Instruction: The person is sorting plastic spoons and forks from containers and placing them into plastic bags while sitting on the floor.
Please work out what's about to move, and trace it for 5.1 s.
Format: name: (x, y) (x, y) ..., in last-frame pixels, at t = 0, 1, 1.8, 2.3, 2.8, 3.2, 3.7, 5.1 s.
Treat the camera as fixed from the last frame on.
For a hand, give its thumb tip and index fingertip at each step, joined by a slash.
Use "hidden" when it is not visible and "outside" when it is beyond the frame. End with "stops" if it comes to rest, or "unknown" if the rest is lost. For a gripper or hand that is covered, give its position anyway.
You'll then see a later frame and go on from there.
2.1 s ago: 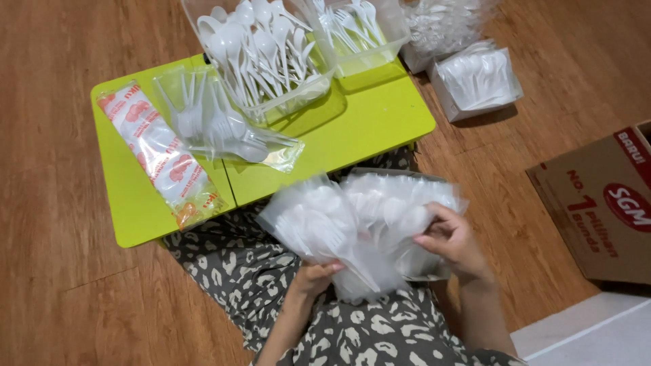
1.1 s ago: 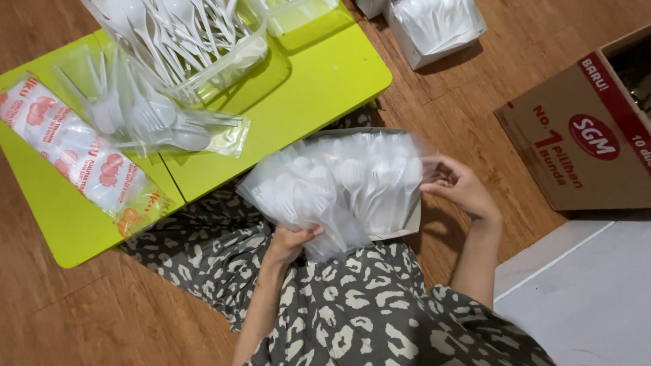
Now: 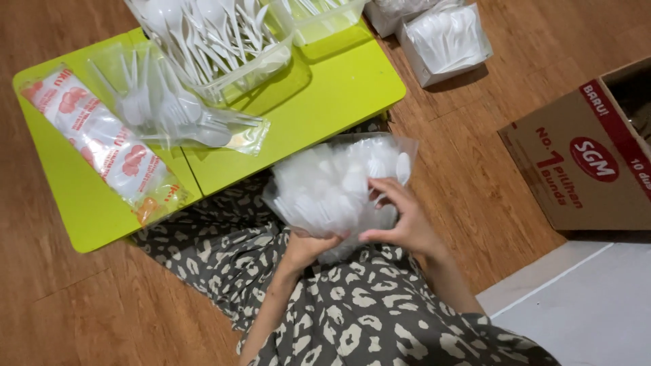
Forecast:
bundle of bagged plastic cutlery: (320, 203) (294, 202) (276, 206) (251, 230) (303, 205) (287, 207) (258, 207) (204, 228)
clear cutlery packet: hidden (412, 163) (395, 173) (404, 182) (405, 176) hidden hidden hidden
clear cutlery packet: hidden hidden hidden hidden hidden (365, 187) (366, 171) hidden
left hand: (351, 245)/(333, 215) (325, 223)/(311, 198) (300, 229)/(293, 199) (296, 250)/(277, 211) (347, 241)/(328, 220) (335, 234)/(316, 210) (303, 216)/(279, 195) (234, 226)/(222, 199)
right hand: (360, 238)/(367, 177) (420, 170)/(425, 158) (404, 180)/(416, 155) (388, 192)/(402, 157) (349, 229)/(349, 191) (378, 193)/(384, 185) (381, 178)/(387, 163) (356, 191)/(387, 156)

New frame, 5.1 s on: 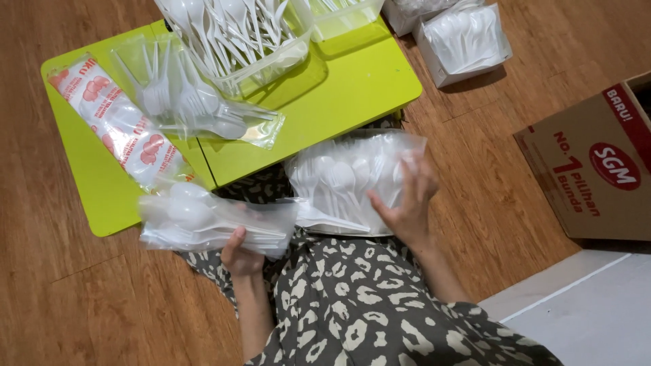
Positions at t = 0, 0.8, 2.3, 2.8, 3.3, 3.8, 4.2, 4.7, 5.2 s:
bundle of bagged plastic cutlery: (212, 222) (224, 218) (233, 215) (232, 212) (232, 213) (264, 205) (282, 203) (276, 217) (309, 221)
left hand: (241, 221)/(229, 194) (257, 223)/(246, 197) (261, 222)/(253, 199) (263, 224)/(254, 199) (263, 221)/(254, 199) (310, 213)/(289, 196) (317, 224)/(294, 203) (331, 234)/(299, 218) (354, 264)/(332, 233)
right hand: (363, 189)/(394, 155) (358, 191)/(369, 183) (371, 195)/(402, 169) (340, 173)/(342, 152) (355, 187)/(365, 163) (386, 171)/(435, 138) (360, 183)/(406, 140) (361, 210)/(407, 165) (340, 241)/(346, 200)

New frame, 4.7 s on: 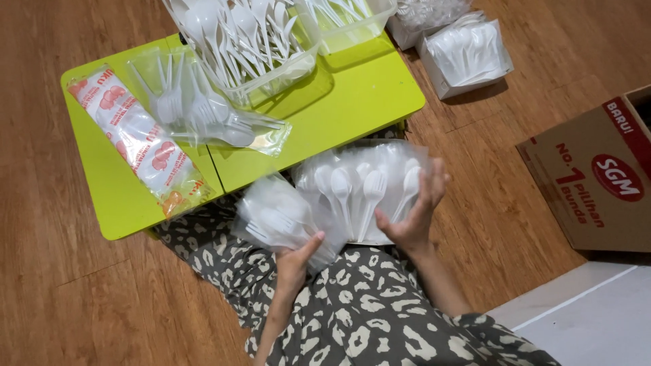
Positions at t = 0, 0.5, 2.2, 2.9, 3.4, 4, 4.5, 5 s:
bundle of bagged plastic cutlery: (283, 219) (315, 222) (305, 222) (299, 221) (298, 220) (313, 224) (317, 223) (312, 220)
left hand: (337, 235)/(305, 220) (360, 265)/(338, 235) (300, 232)/(321, 221) (338, 242)/(321, 224) (335, 240)/(321, 222) (344, 257)/(330, 240) (346, 259)/(333, 239) (352, 248)/(340, 227)
right hand: (366, 211)/(411, 167) (345, 242)/(351, 201) (331, 240)/(333, 205) (416, 189)/(435, 149) (414, 193)/(444, 150) (353, 226)/(351, 204) (381, 205)/(382, 206) (443, 172)/(438, 171)

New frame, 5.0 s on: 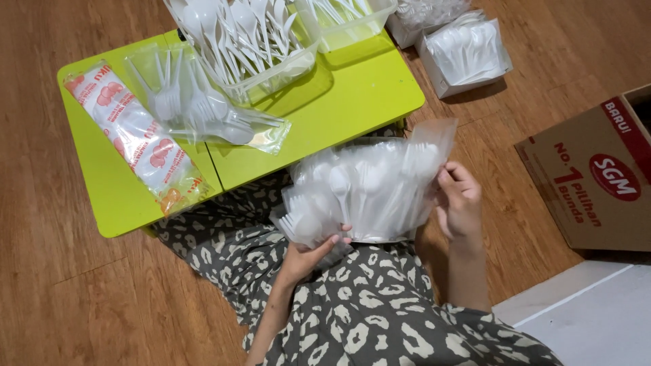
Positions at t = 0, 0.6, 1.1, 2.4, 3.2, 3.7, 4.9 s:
bundle of bagged plastic cutlery: (310, 219) (313, 220) (346, 206) (319, 215) (342, 214) (336, 215) (332, 211)
left hand: (350, 246)/(338, 226) (355, 240)/(342, 219) (358, 247)/(358, 231) (356, 236)/(340, 213) (356, 256)/(350, 235) (359, 249)/(344, 229) (349, 238)/(325, 201)
right hand: (440, 171)/(436, 169) (416, 185)/(415, 178) (391, 191)/(411, 169) (394, 190)/(447, 154) (372, 198)/(377, 184) (372, 202)/(378, 182) (400, 178)/(430, 141)

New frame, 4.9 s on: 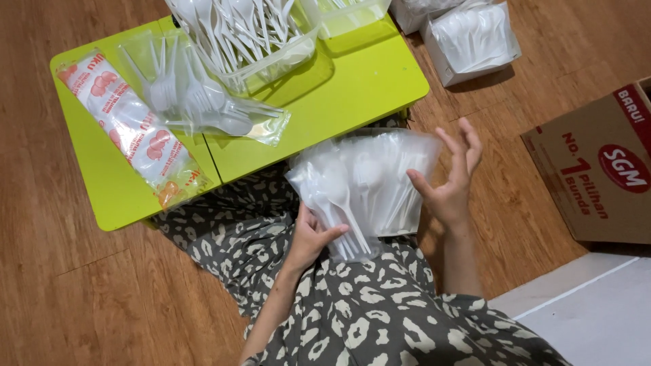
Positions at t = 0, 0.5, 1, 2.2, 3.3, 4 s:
bundle of bagged plastic cutlery: (333, 203) (334, 217) (316, 209) hidden hidden hidden
left hand: (351, 232)/(326, 194) (345, 221)/(336, 191) (317, 203)/(314, 182) (371, 181)/(370, 175) (303, 194)/(278, 182) (238, 106)/(184, 78)
right hand: (403, 170)/(435, 132) (387, 194)/(399, 149) (417, 171)/(433, 139) (398, 227)/(399, 207) (401, 196)/(480, 137) (382, 223)/(392, 194)

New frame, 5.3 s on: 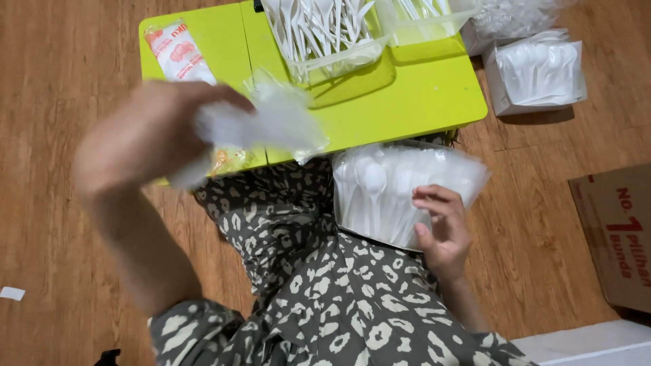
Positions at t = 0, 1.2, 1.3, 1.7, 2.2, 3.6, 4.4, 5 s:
bunch of bagged spoons and forks: (249, 124) (423, 210) (415, 203) (378, 208) (377, 204) (372, 214) (336, 203) (310, 192)
clear cutlery packet: hidden hidden hidden hidden (437, 181) (439, 206) (439, 190) hidden
left hand: (206, 144)/(246, 108) (345, 275)/(328, 132) (362, 260)/(342, 147) (377, 249)/(369, 211) (400, 254)/(379, 216) (369, 259)/(370, 226) (359, 229)/(352, 203) (337, 208)/(329, 188)
right hand: (414, 225)/(415, 202) (417, 245)/(414, 183) (402, 250)/(408, 195) (372, 254)/(390, 202) (414, 236)/(434, 191) (474, 153)/(499, 139) (427, 177)/(432, 163) (402, 174)/(404, 169)

